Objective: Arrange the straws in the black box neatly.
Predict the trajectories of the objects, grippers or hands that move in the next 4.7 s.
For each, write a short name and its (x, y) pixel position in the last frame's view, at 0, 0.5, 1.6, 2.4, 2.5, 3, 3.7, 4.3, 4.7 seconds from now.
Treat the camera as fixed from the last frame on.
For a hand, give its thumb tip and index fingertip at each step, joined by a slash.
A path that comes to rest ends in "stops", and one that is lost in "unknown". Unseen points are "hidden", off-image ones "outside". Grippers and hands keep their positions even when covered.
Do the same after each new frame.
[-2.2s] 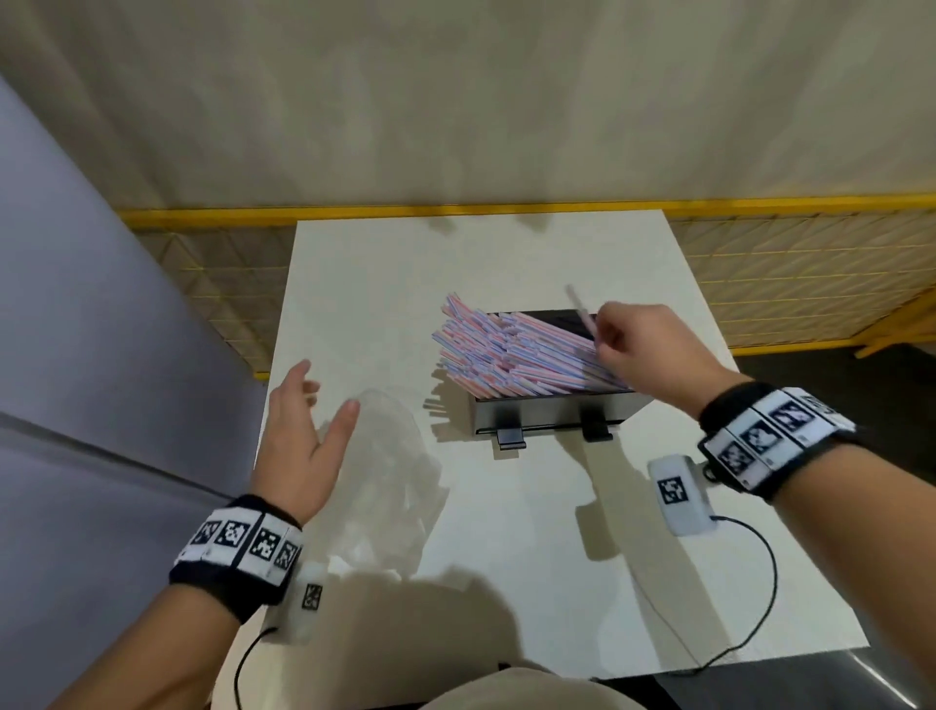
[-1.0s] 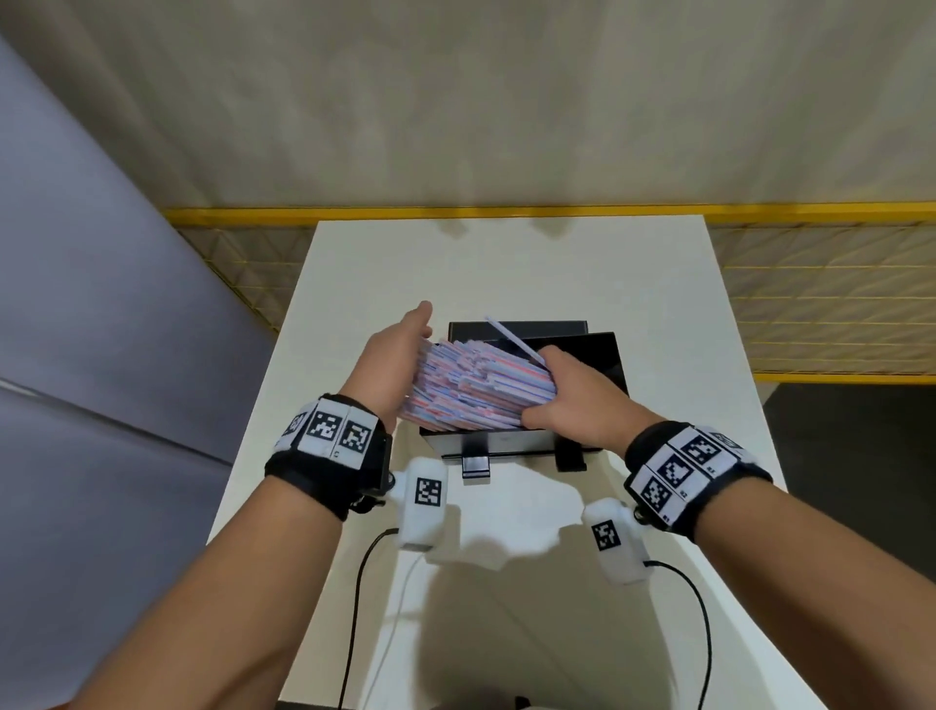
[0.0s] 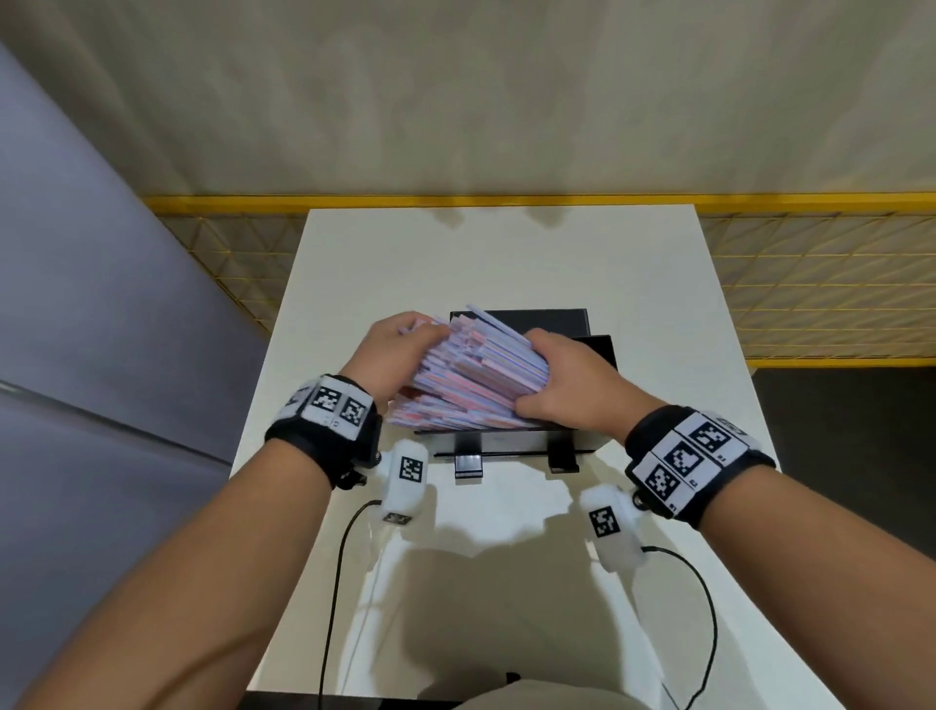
bundle of pink and blue striped straws: (480, 375) (479, 385) (481, 384) (490, 395) (491, 393) (490, 395) (490, 391) (484, 394) (482, 395)
left hand: (448, 327)/(445, 341) (401, 316)/(419, 334) (437, 328)/(437, 348) (428, 344)/(428, 323) (456, 363)/(439, 331) (453, 383)/(426, 350) (468, 368)/(438, 325) (477, 425)/(430, 345) (463, 425)/(419, 352)
right hand: (517, 408)/(521, 371) (532, 422)/(524, 378) (510, 419)/(500, 373) (543, 429)/(535, 392) (536, 428)/(518, 385) (518, 425)/(504, 377) (502, 438)/(498, 376) (519, 427)/(512, 375) (529, 423)/(524, 380)

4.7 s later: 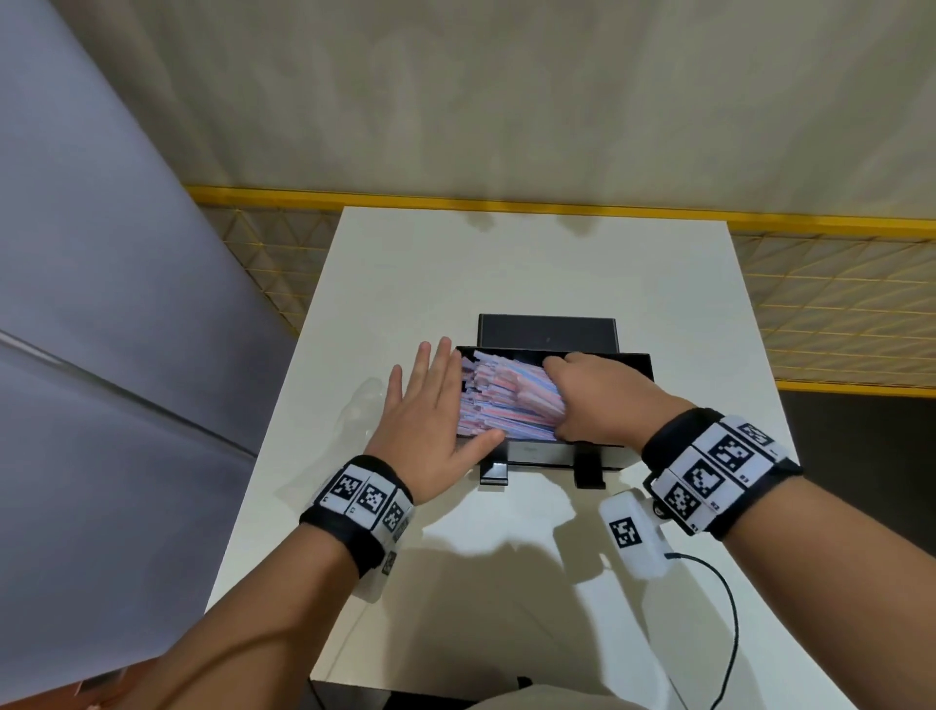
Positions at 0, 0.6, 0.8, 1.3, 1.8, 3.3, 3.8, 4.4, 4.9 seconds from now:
bundle of pink and blue striped straws: (515, 397) (542, 398) (547, 399) (547, 402) (558, 401) (522, 396) (528, 395) (528, 393) (535, 395)
left hand: (496, 425)/(455, 351) (536, 427)/(515, 382) (537, 405)/(515, 385) (534, 408)/(520, 346) (524, 397)/(507, 348) (462, 408)/(466, 407) (484, 404)/(474, 395) (462, 421)/(462, 418) (479, 417)/(463, 431)
right hand: (559, 428)/(556, 384) (540, 430)/(558, 388) (545, 431)/(562, 400) (557, 427)/(559, 373) (599, 394)/(604, 355) (539, 437)/(529, 361) (545, 426)/(528, 377) (527, 435)/(535, 369) (548, 435)/(563, 379)

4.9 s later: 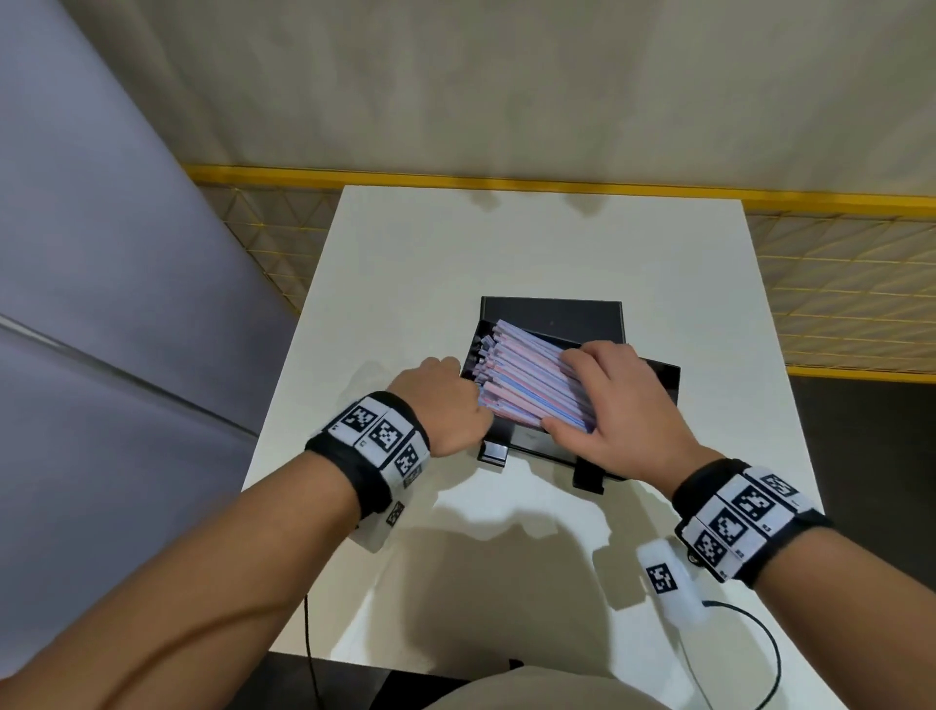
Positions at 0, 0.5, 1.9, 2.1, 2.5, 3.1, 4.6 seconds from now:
bundle of pink and blue striped straws: (535, 381) (543, 384) (563, 401) (563, 401) (563, 401) (556, 390) (558, 386)
small handful of striped straws: hidden hidden (539, 303) (567, 250) (689, 192) (585, 327) hidden
left hand: (478, 403)/(461, 416) (495, 428)/(480, 424) (514, 434)/(503, 379) (515, 436)/(501, 402) (525, 422)/(529, 323) (525, 384)/(510, 396) (525, 373)/(501, 364)
right hand: (548, 422)/(565, 364) (539, 429)/(556, 356) (508, 241)/(513, 264) (544, 153)/(555, 184) outside/(746, 36) (549, 318)/(572, 311) (534, 417)/(546, 367)

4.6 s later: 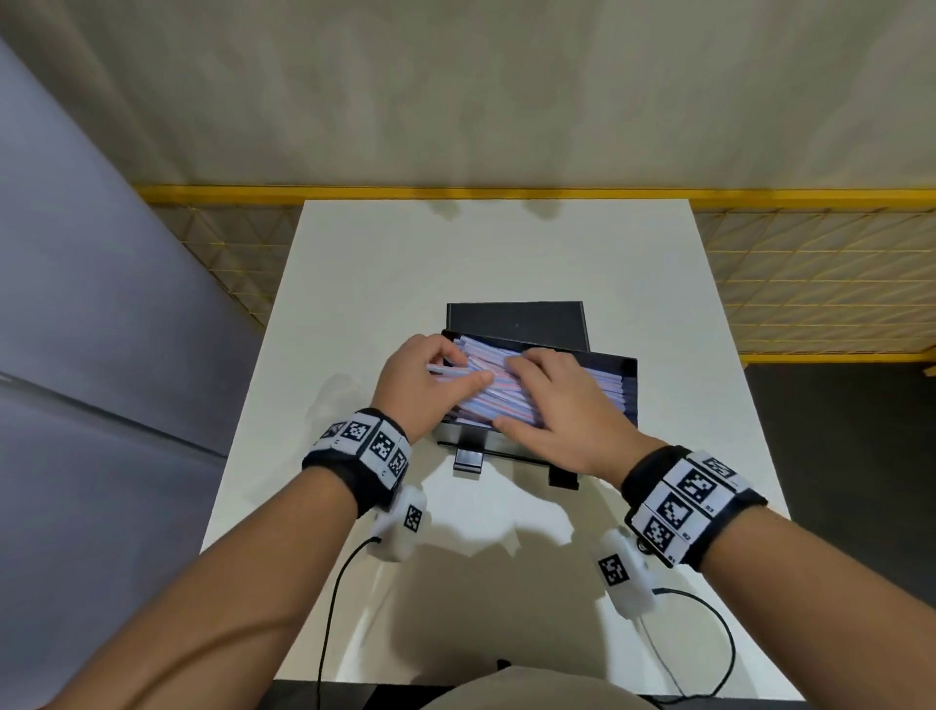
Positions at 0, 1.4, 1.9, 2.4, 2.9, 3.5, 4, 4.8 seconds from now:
bundle of pink and blue striped straws: (519, 385) (528, 399) (529, 404) (533, 400) (516, 395) (511, 393) (506, 390) (511, 383)
left hand: (488, 374)/(464, 368) (513, 442)/(498, 371) (523, 450)/(496, 384) (529, 449)/(509, 363) (477, 403)/(448, 337) (472, 424)/(436, 352) (456, 423)/(435, 353) (455, 424)/(422, 358)
right hand: (499, 416)/(509, 367) (538, 457)/(550, 395) (544, 456)/(541, 413) (566, 431)/(552, 384) (540, 411)/(547, 369) (560, 401)/(558, 367) (500, 429)/(494, 385) (462, 415)/(454, 413)

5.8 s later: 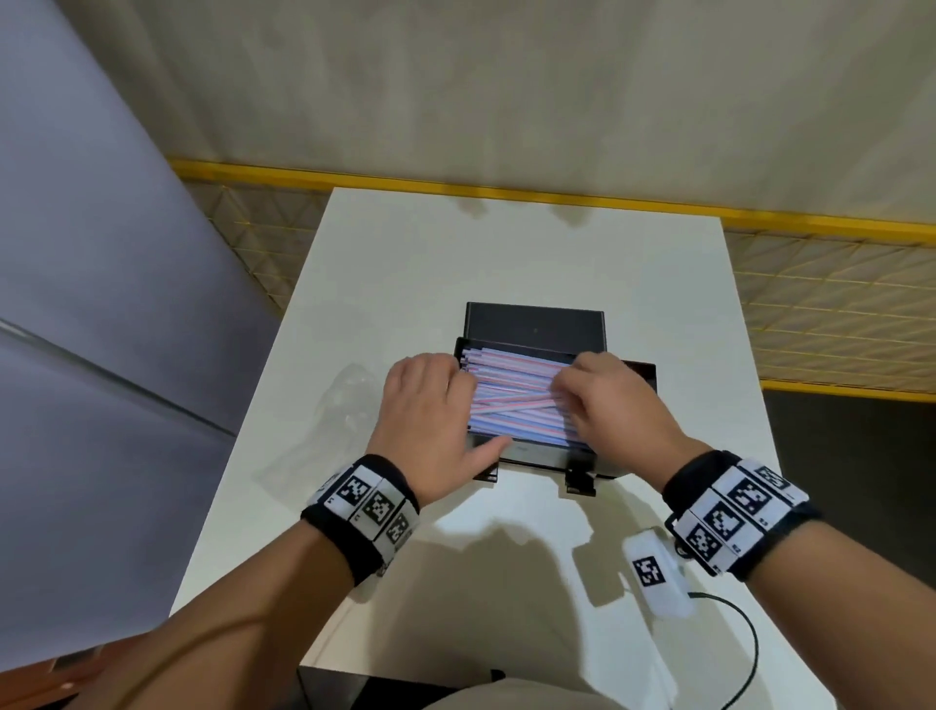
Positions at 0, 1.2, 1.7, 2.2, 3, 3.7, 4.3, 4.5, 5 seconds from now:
bundle of pink and blue striped straws: (526, 395) (544, 391) (531, 395) (564, 399) (553, 395) (542, 400) stops
left hand: (501, 436)/(464, 395) (498, 436)/(463, 328) (516, 440)/(499, 355) (545, 447)/(534, 373) (557, 447)/(530, 386) (536, 451)/(524, 367) (546, 447)/(513, 386) stops
right hand: (570, 402)/(563, 400) (491, 385)/(464, 370) (539, 410)/(541, 386) (694, 381)/(681, 376) (567, 433)/(590, 407) (548, 449)/(559, 370) (542, 444)/(562, 392) (541, 445)/(560, 393) (541, 445)/(565, 402)

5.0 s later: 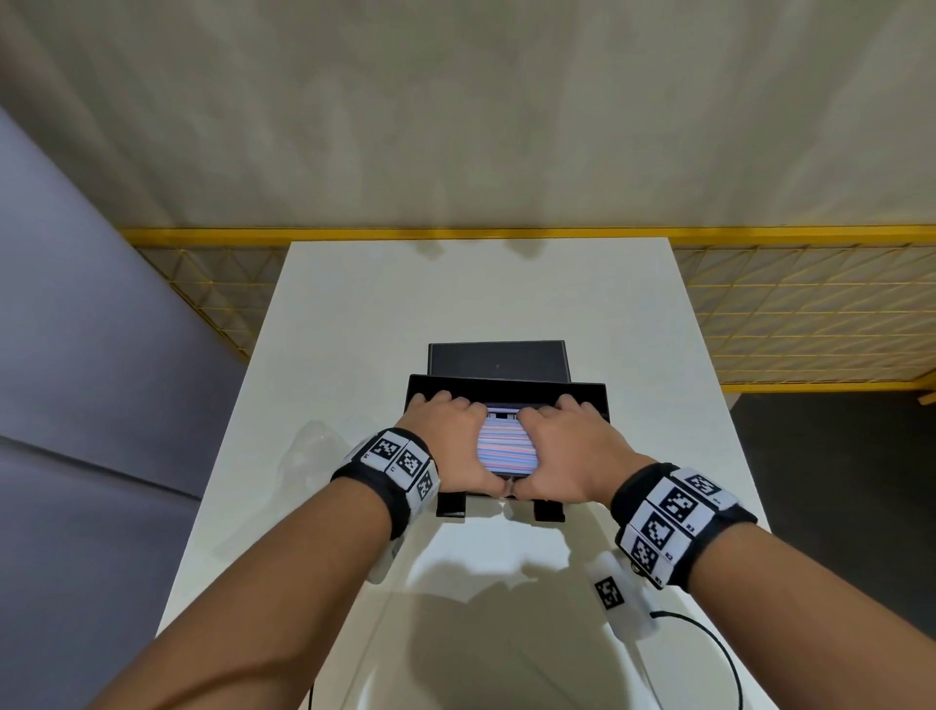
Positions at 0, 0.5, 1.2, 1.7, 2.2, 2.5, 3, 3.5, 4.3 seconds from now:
bundle of pink and blue striped straws: (505, 442) (505, 444) (504, 427) (508, 419) (505, 422) (506, 417) (508, 414) (507, 412) (500, 427)
left hand: (506, 490)/(478, 432) (512, 489)/(482, 429) (479, 462)/(463, 442) (470, 492)/(454, 475) (465, 477)/(458, 477) (473, 479)/(460, 479) (471, 479)/(458, 489) (472, 478)/(459, 482) (488, 474)/(483, 440)
right hand: (506, 488)/(528, 439) (507, 488)/(520, 429) (544, 486)/(544, 469) (544, 509)/(547, 486) (539, 483)/(545, 483) (536, 498)/(544, 487) (525, 507)/(529, 487) (535, 500)/(533, 484) (547, 477)/(533, 452)

